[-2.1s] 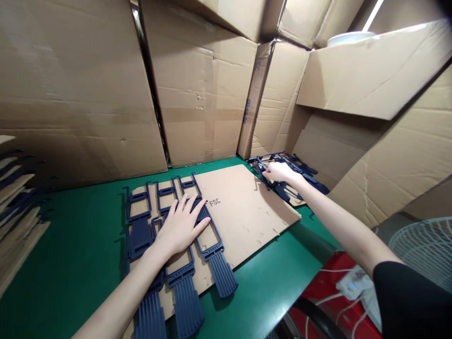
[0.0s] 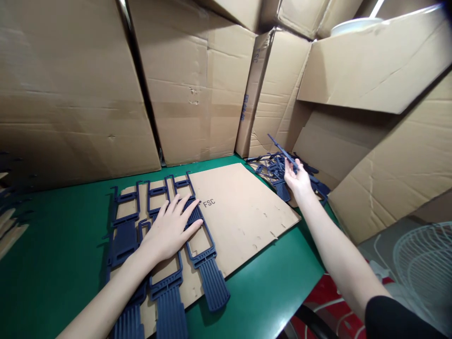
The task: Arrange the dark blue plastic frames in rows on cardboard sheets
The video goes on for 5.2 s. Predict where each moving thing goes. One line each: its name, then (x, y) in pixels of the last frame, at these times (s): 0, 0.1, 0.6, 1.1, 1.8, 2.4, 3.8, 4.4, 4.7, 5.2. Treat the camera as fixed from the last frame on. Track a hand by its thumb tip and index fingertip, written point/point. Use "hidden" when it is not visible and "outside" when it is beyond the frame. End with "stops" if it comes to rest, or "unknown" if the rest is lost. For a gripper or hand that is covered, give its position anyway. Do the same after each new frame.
dark blue plastic frame: (283, 160) (287, 159) (227, 193) (226, 201) (235, 193) (215, 191) (210, 191) (210, 192) (209, 193) (206, 192)

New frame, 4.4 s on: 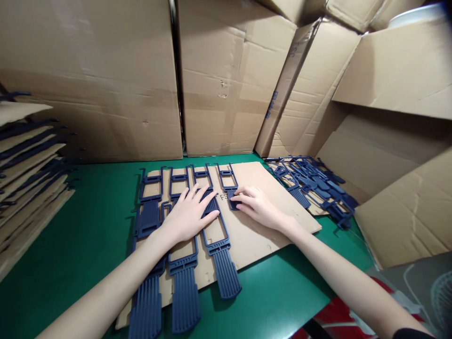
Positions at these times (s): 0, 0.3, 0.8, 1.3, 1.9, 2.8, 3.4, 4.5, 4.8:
dark blue plastic frame: hidden hidden hidden (299, 177) (299, 157) (252, 227) (247, 231) stops
right hand: (238, 207)/(231, 201) (235, 210)/(232, 201) (233, 207)/(227, 195) (290, 178)/(294, 179) (303, 160)/(297, 162) (251, 210)/(266, 222) (248, 204)/(257, 215) (232, 220)/(223, 204) (276, 174)/(275, 166)

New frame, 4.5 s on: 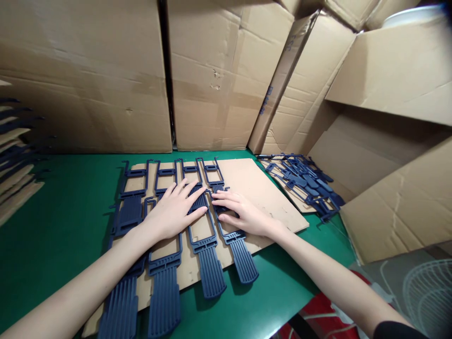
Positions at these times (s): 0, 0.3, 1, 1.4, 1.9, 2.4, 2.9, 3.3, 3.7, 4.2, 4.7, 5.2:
dark blue plastic frame: hidden hidden (278, 161) (259, 188) (262, 190) (248, 190) (241, 183) (235, 177) stops
right hand: (220, 217)/(211, 201) (267, 171)/(267, 163) (284, 164)/(281, 160) (257, 182)/(252, 183) (270, 186)/(264, 189) (261, 187)/(254, 189) (251, 191)/(247, 193) (239, 194)/(234, 185) (240, 195)/(233, 186) (239, 197)/(233, 187) stops

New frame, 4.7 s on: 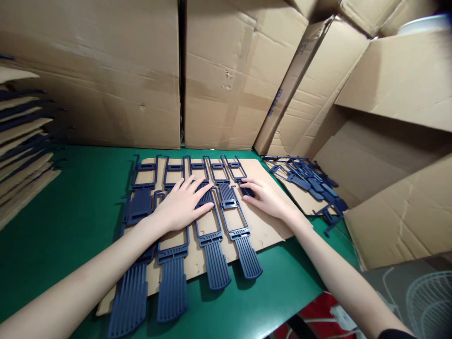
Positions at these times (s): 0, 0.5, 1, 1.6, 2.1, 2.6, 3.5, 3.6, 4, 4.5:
dark blue plastic frame: hidden hidden hidden (287, 176) (288, 176) (289, 176) (296, 161) (286, 165) (271, 195) (266, 216)
right hand: (244, 197)/(239, 187) (244, 197)/(239, 187) (245, 196)/(239, 185) (288, 180)/(290, 174) (286, 180)/(287, 178) (285, 180)/(288, 172) (298, 168)/(296, 167) (290, 168)/(288, 168) (267, 184)/(269, 187) (248, 206)/(258, 209)

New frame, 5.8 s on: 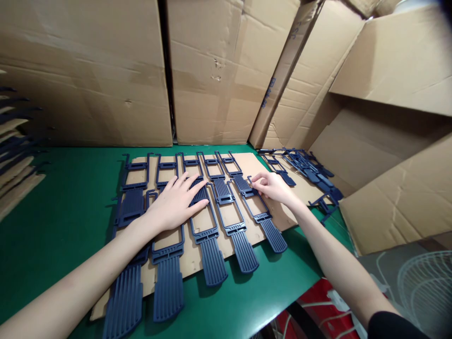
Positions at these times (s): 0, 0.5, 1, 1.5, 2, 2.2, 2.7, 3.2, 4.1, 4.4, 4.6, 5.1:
dark blue plastic frame: (278, 168) (278, 168) (278, 168) (277, 167) (278, 166) (284, 159) (253, 168) stops
dark blue plastic frame: hidden hidden hidden hidden hidden hidden hidden hidden (301, 164) (298, 162) (297, 162) (298, 151)
right hand: (252, 184)/(253, 185) (251, 185)/(252, 186) (252, 183)/(252, 185) (279, 176)/(284, 170) (284, 173)/(286, 169) (286, 168)/(289, 165) (260, 179)/(258, 173) (259, 173)/(256, 169) (300, 172)/(304, 168) (300, 164)/(303, 160) (303, 163)/(308, 161) (315, 165)/(322, 165)

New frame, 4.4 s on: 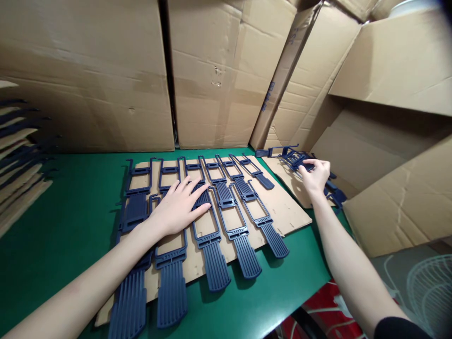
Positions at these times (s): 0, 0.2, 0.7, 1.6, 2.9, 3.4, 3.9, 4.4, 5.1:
dark blue plastic frame: (299, 164) (299, 164) (299, 153) (301, 168) (309, 187) (295, 214) (286, 212) stops
right hand: (302, 166)/(304, 162) (304, 165)/(310, 163) (317, 167)/(323, 167) (318, 169)/(319, 167) (339, 197)/(345, 196) (316, 241)/(319, 233) (297, 235)/(300, 228) (301, 230)/(302, 225) (245, 181)/(241, 169)

